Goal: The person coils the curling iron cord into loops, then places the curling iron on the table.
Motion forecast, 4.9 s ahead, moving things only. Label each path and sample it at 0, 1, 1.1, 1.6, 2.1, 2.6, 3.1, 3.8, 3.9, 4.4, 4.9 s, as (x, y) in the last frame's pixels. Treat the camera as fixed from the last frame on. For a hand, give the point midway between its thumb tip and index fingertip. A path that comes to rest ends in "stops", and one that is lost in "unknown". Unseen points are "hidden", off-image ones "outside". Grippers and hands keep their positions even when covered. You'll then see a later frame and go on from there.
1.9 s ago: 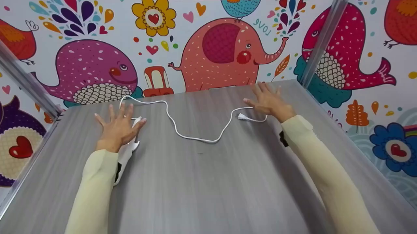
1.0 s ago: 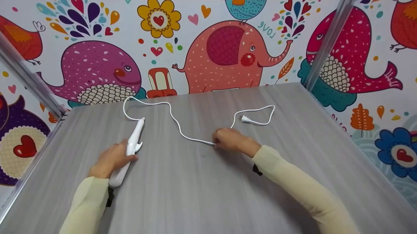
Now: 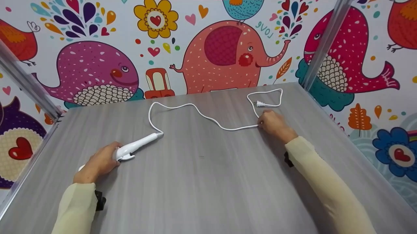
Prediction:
white curling iron with cord: (125, 151) (133, 157) (133, 157) (133, 157) (134, 157) (134, 157) (134, 157) (134, 156) (134, 156) (142, 148) (158, 121)
left hand: (120, 159) (132, 163) (131, 163) (132, 164) (132, 164) (132, 164) (132, 164) (130, 165) (129, 165) (138, 156) (154, 133)
right hand: (260, 128) (234, 130) (234, 133) (266, 137) unknown

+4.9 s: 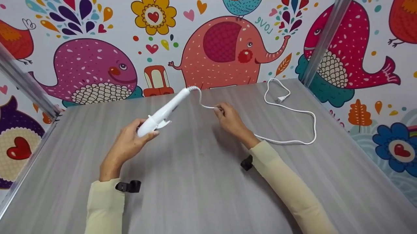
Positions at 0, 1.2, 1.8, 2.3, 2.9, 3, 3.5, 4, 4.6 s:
white curling iron with cord: (157, 119) (182, 136) (193, 150) (184, 138) (173, 130) (174, 130) (182, 139) (192, 149) (192, 147)
left hand: (153, 131) (177, 146) (187, 158) (180, 149) (171, 140) (171, 139) (176, 147) (186, 158) (186, 155)
right hand: (214, 113) (213, 138) (217, 121) (212, 124) (217, 131) (218, 132) (219, 138) (224, 136) (226, 130)

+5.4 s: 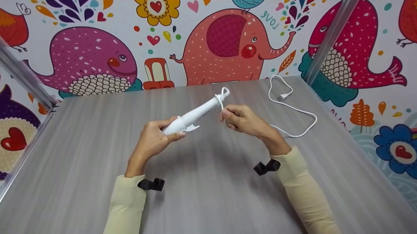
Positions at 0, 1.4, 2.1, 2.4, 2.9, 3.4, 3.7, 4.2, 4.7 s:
white curling iron with cord: (186, 121) (197, 139) (198, 138) (195, 132) (191, 122) (187, 119) (192, 122) (197, 134) (200, 143)
left hand: (182, 129) (190, 147) (192, 146) (190, 140) (188, 131) (185, 129) (188, 132) (191, 144) (192, 151)
right hand: (221, 121) (228, 123) (230, 119) (228, 119) (225, 115) (221, 124) (223, 128) (233, 127) (231, 128)

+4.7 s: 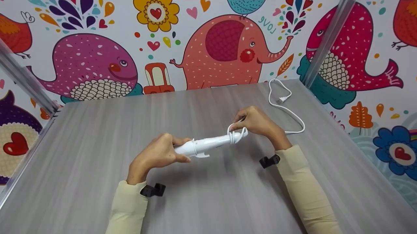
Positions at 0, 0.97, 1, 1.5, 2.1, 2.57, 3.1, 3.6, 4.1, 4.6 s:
white curling iron with cord: (199, 146) (187, 126) (187, 126) (183, 121) (196, 133) (201, 146) (202, 148) (198, 134) (196, 127) (188, 119)
left hand: (192, 154) (182, 136) (182, 136) (179, 131) (188, 142) (194, 154) (195, 157) (193, 145) (191, 136) (183, 129)
right hand: (231, 131) (220, 123) (220, 123) (216, 129) (222, 134) (227, 133) (227, 134) (219, 123) (219, 120) (216, 121)

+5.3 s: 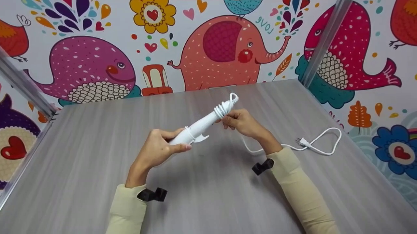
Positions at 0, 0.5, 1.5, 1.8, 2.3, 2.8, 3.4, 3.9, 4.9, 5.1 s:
white curling iron with cord: (195, 130) (200, 141) (199, 138) (192, 128) (174, 116) (184, 117) (190, 126) (195, 136) (178, 115) (180, 115)
left hand: (189, 141) (192, 151) (190, 148) (187, 137) (170, 125) (178, 128) (183, 136) (186, 146) (174, 126) (174, 125)
right hand: (220, 124) (222, 129) (217, 124) (216, 117) (208, 123) (210, 123) (217, 114) (215, 110) (205, 105) (209, 113)

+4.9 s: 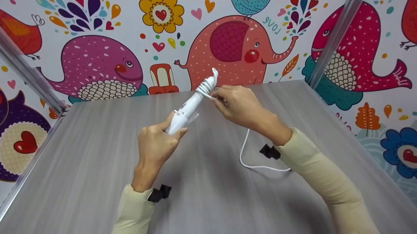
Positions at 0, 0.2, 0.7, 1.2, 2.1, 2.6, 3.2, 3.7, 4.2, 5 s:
white curling iron with cord: (184, 113) (186, 114) (193, 116) (199, 122) (208, 146) (211, 152) (204, 138) (198, 124) (192, 114) (208, 134)
left hand: (181, 124) (180, 123) (187, 127) (192, 133) (200, 154) (202, 159) (200, 147) (194, 132) (188, 126) (199, 144)
right hand: (211, 103) (215, 111) (219, 121) (219, 122) (226, 133) (230, 136) (220, 125) (220, 117) (218, 122) (231, 122)

